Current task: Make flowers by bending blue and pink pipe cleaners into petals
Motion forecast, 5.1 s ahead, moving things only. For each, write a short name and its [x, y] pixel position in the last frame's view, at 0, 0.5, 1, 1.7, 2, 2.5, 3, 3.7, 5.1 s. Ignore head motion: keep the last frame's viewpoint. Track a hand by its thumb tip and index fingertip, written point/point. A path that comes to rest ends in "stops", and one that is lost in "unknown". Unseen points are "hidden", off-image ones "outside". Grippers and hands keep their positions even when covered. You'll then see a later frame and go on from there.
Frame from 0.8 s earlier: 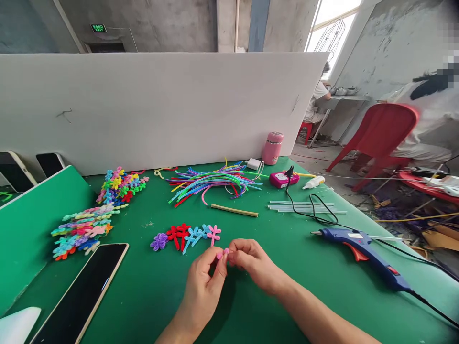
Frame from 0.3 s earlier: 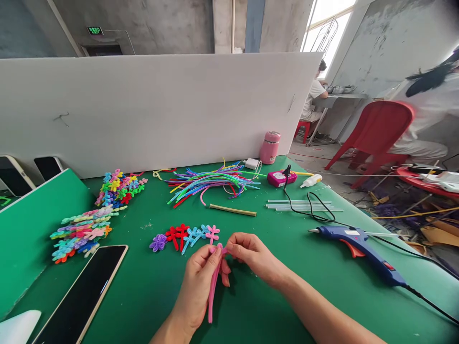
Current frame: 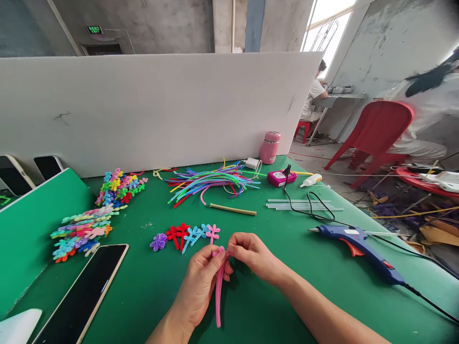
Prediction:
pink pipe cleaner: [219, 280] [216, 266] [227, 277] [233, 282] [235, 277] [232, 272] [233, 253] [235, 268] [422, 144]
left hand: [227, 251]/[229, 260] [210, 239]/[212, 237] [216, 245]/[214, 265] [223, 250]/[218, 269] [221, 249]/[214, 266] [220, 245]/[212, 263] [219, 246]/[214, 266] [219, 249]/[216, 270] [367, 113]/[353, 169]
right hand: [226, 249]/[233, 258] [222, 246]/[224, 255] [217, 260]/[225, 272] [219, 270]/[233, 275] [219, 260]/[231, 274] [217, 269]/[221, 269] [219, 253]/[222, 268] [219, 251]/[226, 266] [119, 314]/[46, 340]

